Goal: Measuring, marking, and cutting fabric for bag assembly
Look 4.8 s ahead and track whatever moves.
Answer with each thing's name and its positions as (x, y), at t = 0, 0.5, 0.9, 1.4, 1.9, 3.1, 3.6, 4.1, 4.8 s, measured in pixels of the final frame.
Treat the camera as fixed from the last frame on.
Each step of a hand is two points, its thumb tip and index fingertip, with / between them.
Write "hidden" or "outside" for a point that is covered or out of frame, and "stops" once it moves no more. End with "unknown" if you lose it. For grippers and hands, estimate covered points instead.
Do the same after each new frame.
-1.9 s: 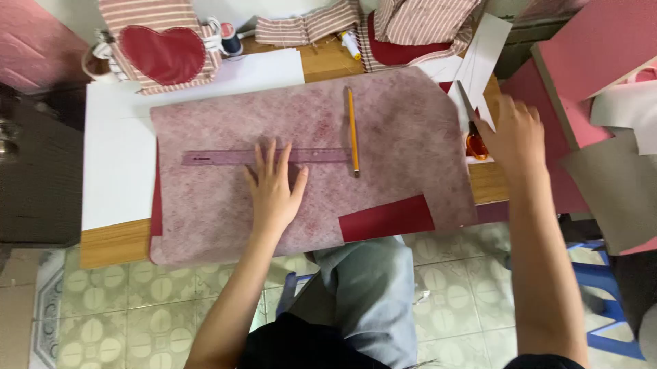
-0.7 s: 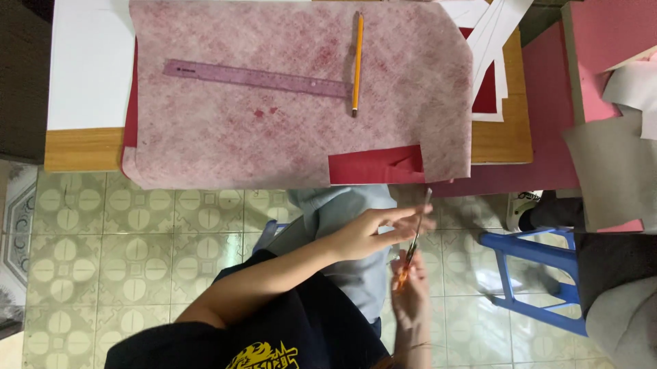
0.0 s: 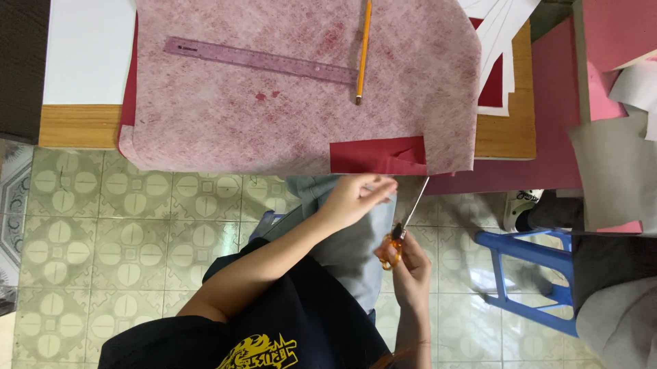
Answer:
orange-handled scissors: (401, 228) (404, 212) (405, 205) (403, 200) (401, 199) (407, 205) (405, 200) (400, 194) (433, 227)
left hand: (392, 190)/(396, 185) (393, 161)/(395, 162) (399, 159)/(397, 157) (399, 159)/(396, 157) (397, 160)/(396, 158) (406, 162)/(404, 165) (397, 162)/(396, 156) (383, 162)/(381, 160) (340, 230)/(343, 232)
right hand: (389, 247)/(389, 232) (408, 233)/(396, 244) (407, 225)/(399, 232) (403, 220)/(397, 222) (399, 219)/(398, 208) (403, 226)/(402, 207) (407, 217)/(397, 211) (402, 211)/(392, 208) (354, 225)/(396, 225)

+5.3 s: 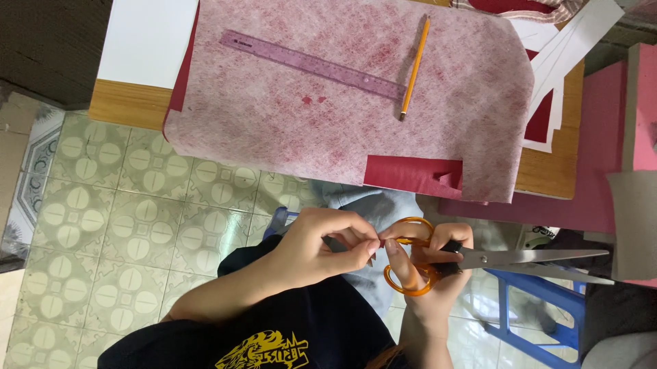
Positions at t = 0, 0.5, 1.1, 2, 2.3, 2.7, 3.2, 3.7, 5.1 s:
orange-handled scissors: (474, 258) (496, 257) (473, 249) (473, 250) (450, 265) (437, 279) (412, 276) (422, 233) (435, 230)
tiny red fabric scrap: (381, 243) (378, 237) (379, 237) (377, 244) (372, 247) (366, 245) (350, 251) hidden hidden
left hand: (377, 247)/(378, 247) (375, 242)/(375, 244) (376, 245)/(378, 244) (374, 249)/(376, 248) (368, 248)/(368, 251) (361, 244)/(360, 246) (348, 250)/(347, 252) (345, 235)/(353, 234) (357, 255)/(357, 260)
right hand: (388, 241)/(435, 247) (403, 241)/(455, 241) (386, 241)/(430, 244) (399, 241)/(432, 248) (377, 254)/(416, 261) (372, 255)/(411, 267) (356, 258)/(386, 269) (370, 236)/(390, 232) (423, 245)/(418, 223)

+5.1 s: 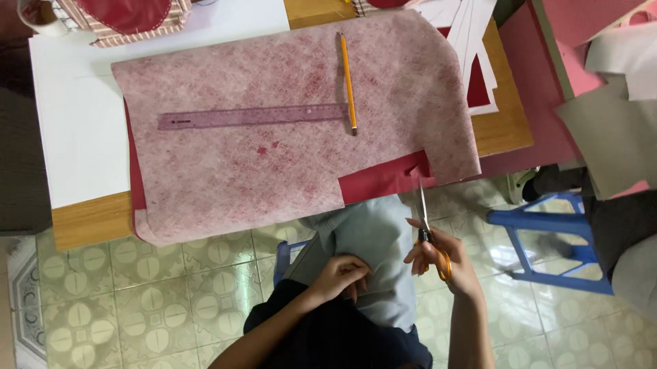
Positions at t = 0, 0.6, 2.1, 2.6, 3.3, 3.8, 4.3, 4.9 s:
orange-handled scissors: (426, 230) (434, 230) (507, 163) (478, 62) stops
yellow pencil: (348, 83) (348, 83) (348, 83) (348, 83) (348, 83) (356, 72) (367, 95) (339, 116)
left hand: (367, 271)/(369, 275) (409, 184)/(409, 178) unknown
right hand: (422, 243)/(410, 222) (429, 244)/(421, 235) (485, 189)/(508, 137) (475, 84)/(487, 70) (372, 66)/(379, 71) (349, 75)/(348, 52) (355, 113)/(363, 86) (327, 121)/(331, 114)

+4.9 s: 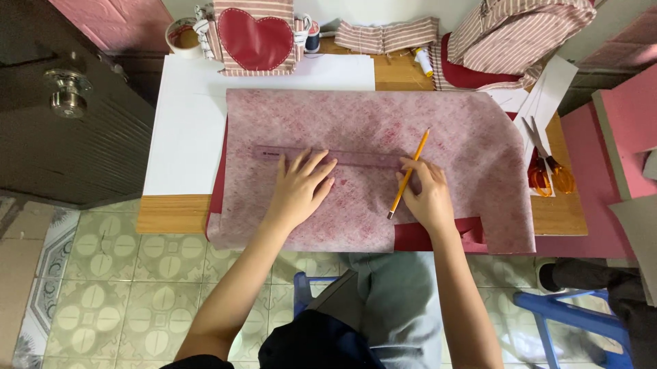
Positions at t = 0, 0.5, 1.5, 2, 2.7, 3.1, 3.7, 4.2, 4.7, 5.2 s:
yellow pencil: (409, 173) (411, 174) (411, 175) (412, 177) (446, 184) (390, 171) (391, 173) (400, 179) (417, 362) (421, 361)
clear purple ruler: (334, 158) (336, 163) (335, 163) (336, 163) (338, 153) (337, 150) (338, 150) (338, 153) (335, 169) (332, 182)
left hand: (333, 182)/(338, 163) (331, 179)/(338, 169) (360, 171)/(362, 162) (359, 169)/(360, 162) (316, 181)/(317, 160) (315, 181)/(313, 157) (317, 182)/(313, 157) (316, 183)/(314, 158) (311, 184)/(312, 166) (313, 191)/(316, 183)
right hand: (397, 176)/(403, 170) (399, 174)/(405, 171) (401, 173)/(402, 172) (402, 173)/(403, 171) (442, 165)/(421, 163) (364, 150)/(362, 170) (362, 159)/(358, 173) (376, 163)/(371, 176) (414, 320)/(407, 316) (416, 316)/(418, 308)

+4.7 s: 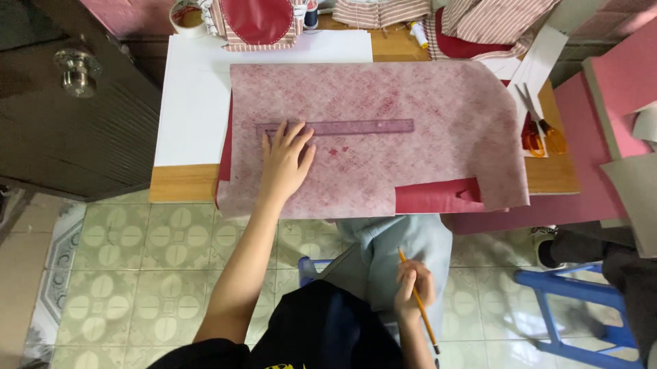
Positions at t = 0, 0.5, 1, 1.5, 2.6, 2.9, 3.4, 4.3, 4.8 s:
yellow pencil: (419, 303) (422, 293) (425, 171) (426, 162) (429, 171) stops
clear purple ruler: (336, 128) (333, 137) (340, 146) (349, 143) (383, 143) (384, 143) (378, 141) stops
left hand: (313, 147)/(313, 131) (315, 154)/(318, 148) (315, 167)/(320, 152) (308, 157)/(303, 143) (357, 182)/(352, 152) (355, 181)/(351, 151) (355, 177)/(344, 150) (351, 174)/(350, 148) (351, 174)/(350, 148)
right hand: (415, 269)/(408, 269) (416, 262)/(418, 256) (397, 161)/(403, 155) (416, 144)/(420, 150) (414, 151)/(424, 160) (416, 151)/(427, 160) (410, 151)/(421, 160) (417, 149)/(423, 161) (416, 150)/(422, 159)

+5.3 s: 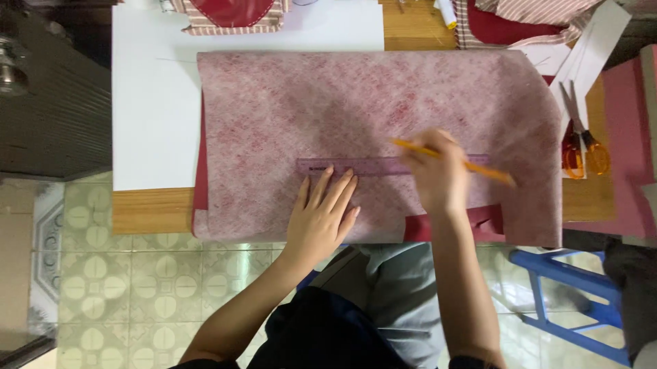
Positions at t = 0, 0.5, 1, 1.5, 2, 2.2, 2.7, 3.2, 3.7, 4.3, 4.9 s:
yellow pencil: (454, 161) (352, 124) (347, 130) (348, 129) (438, 193) (444, 189) (431, 196) (435, 193) (436, 191) (440, 183) (442, 173)
right hand: (453, 138)/(430, 139) (307, 131)/(323, 141) (305, 138)/(320, 148) (307, 133)/(318, 148) (421, 142)/(413, 145) (428, 144)/(414, 148) (414, 160)/(395, 155) (425, 152)/(405, 149) (429, 150)/(407, 148) (410, 143)/(415, 147) (421, 133)/(417, 140)

